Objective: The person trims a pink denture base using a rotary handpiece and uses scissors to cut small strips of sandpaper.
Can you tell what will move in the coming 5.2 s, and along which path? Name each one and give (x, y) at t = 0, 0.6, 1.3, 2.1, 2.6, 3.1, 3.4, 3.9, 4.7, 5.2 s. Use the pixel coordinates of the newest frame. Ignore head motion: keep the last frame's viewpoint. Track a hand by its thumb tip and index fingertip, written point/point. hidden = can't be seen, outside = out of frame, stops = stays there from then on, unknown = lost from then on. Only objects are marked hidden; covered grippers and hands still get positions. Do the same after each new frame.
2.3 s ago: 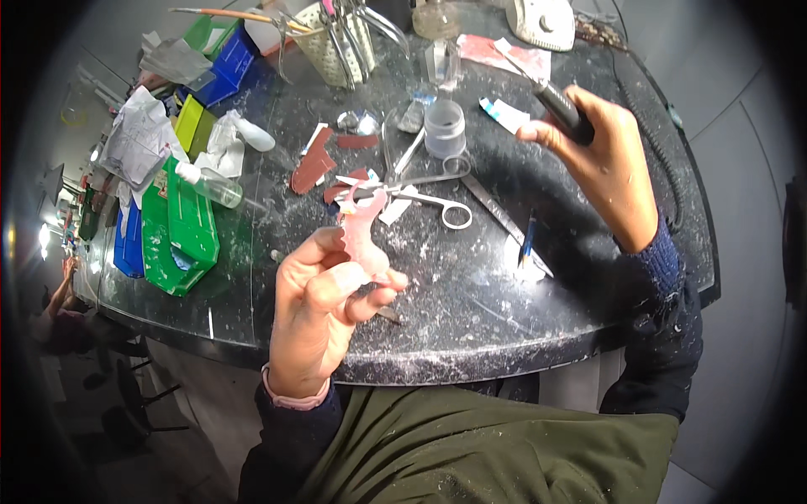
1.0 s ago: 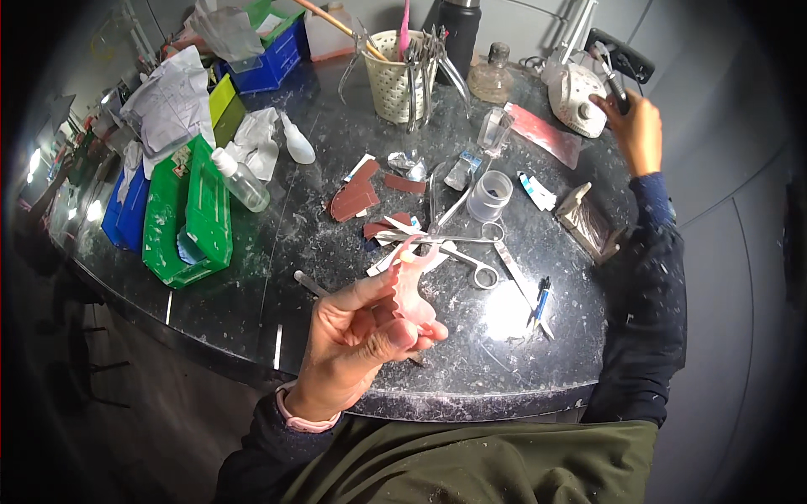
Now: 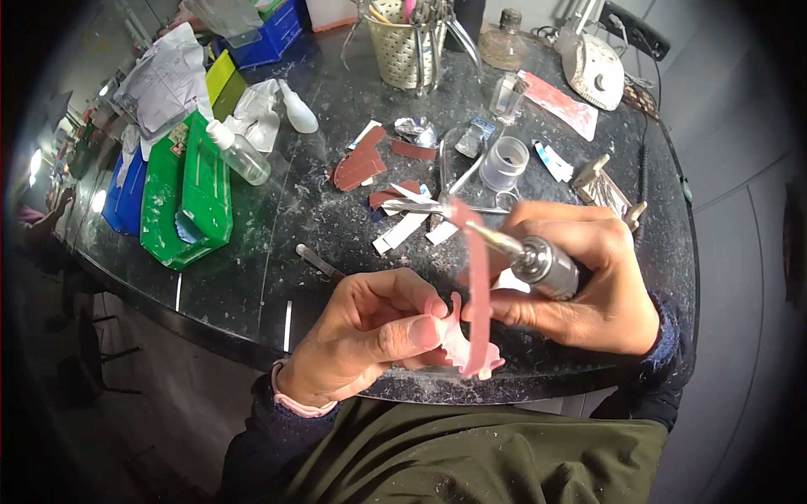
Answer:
pink partial denture: (464, 344) (435, 343) (439, 338) (437, 337) (440, 341) (440, 340) (439, 336) stops
rotary handpiece with sandpaper strip: (549, 267) (519, 294) (515, 290) (511, 305) (511, 310) (515, 314) (516, 294) (515, 292) (510, 287) (509, 283)
left hand: (424, 324)/(448, 307) (400, 308)/(406, 313) (405, 293)/(410, 311) (407, 305)/(420, 309) (411, 307)/(426, 308) (417, 302)/(431, 304) (417, 300)/(429, 304) (421, 305)/(426, 306) (394, 288)/(411, 298) (403, 297)/(415, 301)
right hand: (477, 325)/(492, 269) (466, 327)/(527, 274) (463, 320)/(534, 269) (460, 323)/(532, 269) (481, 311)/(521, 261) (491, 310)/(529, 261) (486, 300)/(534, 246) (485, 295)/(531, 245) (465, 334)/(536, 256) (467, 315)/(535, 249)

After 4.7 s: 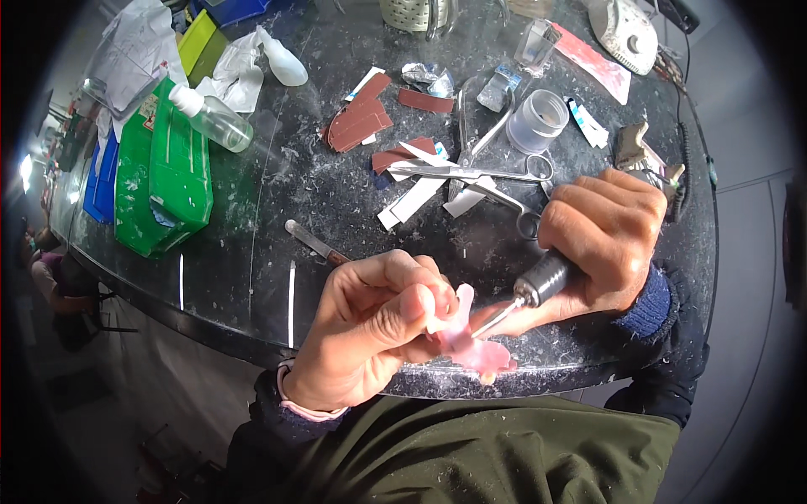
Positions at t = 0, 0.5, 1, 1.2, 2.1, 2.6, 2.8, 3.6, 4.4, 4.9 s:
pink partial denture: (467, 340) (465, 344) (467, 339) (470, 335) (470, 345) (473, 363) (471, 362) (464, 346) (484, 274) (484, 299)
rotary handpiece with sandpaper strip: (546, 277) (546, 274) (549, 271) (546, 276) (549, 272) (553, 277) (548, 285) (541, 280) (624, 270) (612, 303)
left hand: (408, 291)/(430, 300) (420, 301)/(435, 304) (415, 313)/(417, 296) (409, 297)/(427, 297) (416, 321)/(415, 300) (429, 332)/(429, 313) (428, 322)/(436, 307) (428, 293)/(445, 295) (473, 312)/(446, 285) (479, 329)/(452, 312)
right hand: (490, 330)/(580, 243) (493, 309)/(579, 234) (492, 315)/(573, 234) (486, 310)/(571, 237) (490, 303)/(572, 235) (498, 330)/(567, 240) (492, 328)/(560, 238) (503, 293)/(559, 235) (509, 300)/(516, 266) (534, 311)/(508, 282)

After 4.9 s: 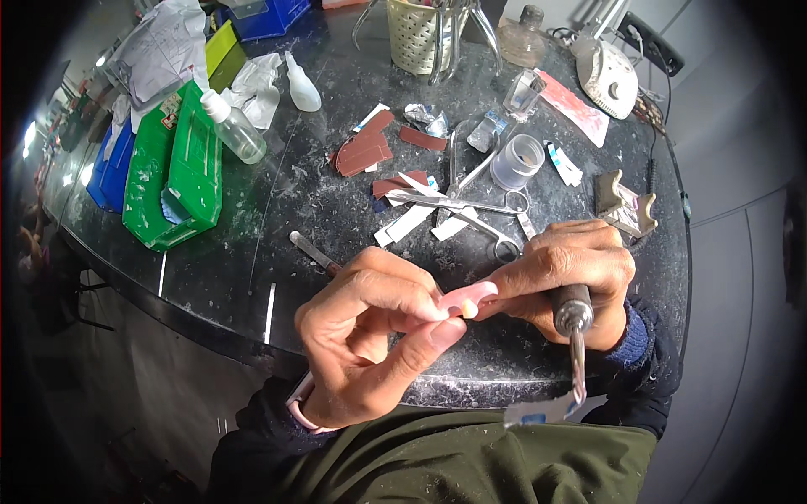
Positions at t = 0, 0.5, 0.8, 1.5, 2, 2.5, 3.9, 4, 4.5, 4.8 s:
pink partial denture: (464, 301) (475, 313) (477, 313) (463, 310) (465, 325) (464, 331) (458, 292) (467, 349) (478, 374) (480, 382)
rotary handpiece with sandpaper strip: (572, 306) (601, 309) (600, 314) (589, 288) (543, 307) (547, 305) (600, 282) (575, 291) (542, 320) (541, 325)
left hand: (459, 326)/(438, 308) (428, 343)/(416, 294) (446, 345)/(427, 319) (448, 378)/(435, 348) (434, 373)/(446, 366) (443, 373)/(449, 370) (434, 343)/(431, 312) (442, 357)/(440, 325) (433, 355)/(457, 351) (413, 360)/(461, 361)
right hand: (506, 315)/(484, 288) (515, 325)/(505, 296) (517, 324)/(504, 294) (492, 340)/(508, 264) (473, 353)/(552, 288) (482, 366)/(548, 281) (495, 343)/(577, 248) (508, 375)/(586, 265) (500, 399)/(578, 291) (499, 403)/(572, 296)

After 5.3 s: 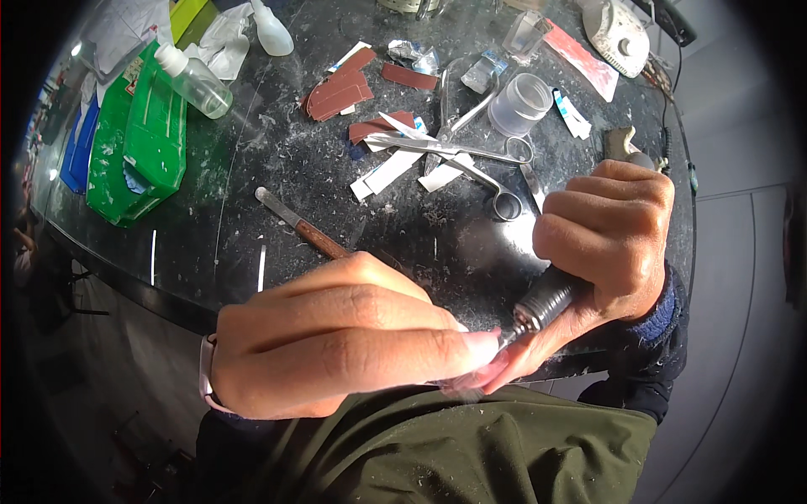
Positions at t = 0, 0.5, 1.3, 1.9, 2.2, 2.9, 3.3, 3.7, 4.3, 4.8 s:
pink partial denture: (477, 369) (468, 319) (471, 325) (473, 322) (470, 313) (441, 257) (432, 251) (455, 268) (468, 283) (463, 282)
rotary handpiece with sandpaper strip: (550, 297) (572, 305) (561, 291) (558, 286) (557, 282) (597, 251) (563, 250) (538, 255) (541, 268) (538, 267)
left hand: (407, 347)/(466, 341) (441, 346)/(431, 348) (471, 388)/(423, 379) (479, 403)/(409, 340) (457, 377)/(394, 329) (389, 334)/(424, 239) (387, 318)/(403, 245) (405, 344)/(419, 283) (412, 338)/(430, 285) (404, 324)/(428, 268)
right hand: (491, 375)/(588, 259) (495, 340)/(572, 258) (482, 348)/(582, 266) (481, 348)/(579, 265) (480, 341)/(578, 260) (494, 368)/(589, 245) (475, 310)/(578, 237) (464, 309)/(562, 235) stops

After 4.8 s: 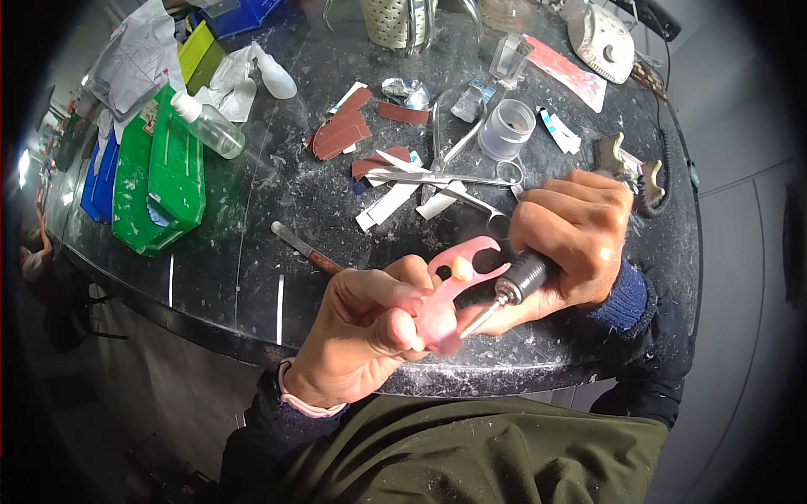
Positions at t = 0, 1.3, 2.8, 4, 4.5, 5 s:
pink partial denture: (446, 294) (460, 305) (443, 273) (406, 328) (404, 329) (421, 328)
rotary handpiece with sandpaper strip: (525, 277) (540, 275) (593, 323) (518, 293) (513, 304) (521, 300)
left hand: (396, 331)/(415, 283) (405, 335)/(433, 293) (460, 317)/(435, 267) (431, 366)/(392, 378) (419, 359)/(413, 372) (433, 350)/(424, 373)
right hand: (459, 322)/(550, 246) (477, 322)/(558, 231) (499, 294)/(509, 270) (451, 385)/(534, 285) (451, 350)/(550, 285) (452, 345)/(566, 282)

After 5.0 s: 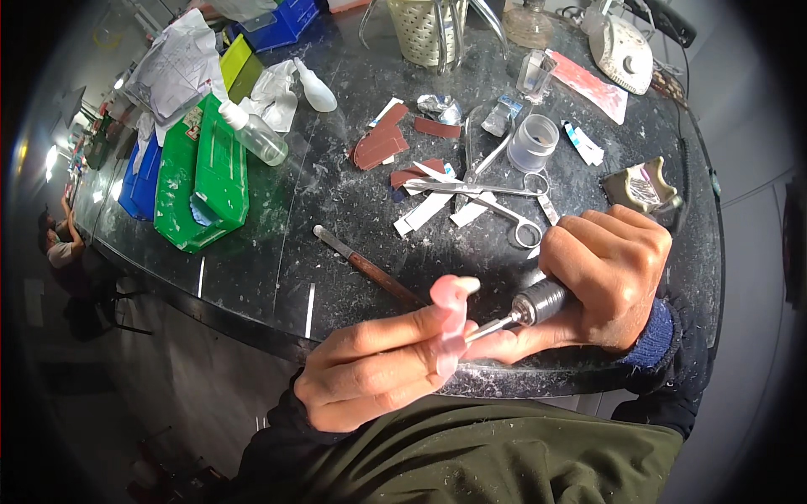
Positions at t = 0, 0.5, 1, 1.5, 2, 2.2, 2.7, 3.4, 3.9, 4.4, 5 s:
pink partial denture: (451, 324) (454, 318) (449, 316) (449, 325) (448, 323) (440, 321) (432, 337) (428, 341) (434, 334) (486, 308) (428, 301)
rotary handpiece with sandpaper strip: (543, 300) (541, 302) (542, 299) (544, 297) (539, 302) (541, 302) (534, 310) (532, 318) (531, 323) (578, 320) (579, 300)
left hand: (462, 346)/(452, 364) (457, 335)/(450, 347) (453, 349)/(446, 349) (454, 346)/(448, 368) (462, 342)/(450, 346) (456, 341)/(438, 362) (460, 350)/(439, 374) (456, 351)/(441, 372) (450, 350)/(435, 378) (498, 343)/(482, 356) (443, 330)/(464, 255)
right hand: (479, 342)/(585, 284) (478, 347)/(585, 281) (470, 355)/(587, 284) (473, 348)/(586, 281) (475, 348)/(585, 276) (476, 354)/(585, 281) (469, 360)/(576, 284) (469, 359)/(572, 288) (478, 365)/(571, 288) (509, 323)/(502, 290) (515, 360)/(547, 271)

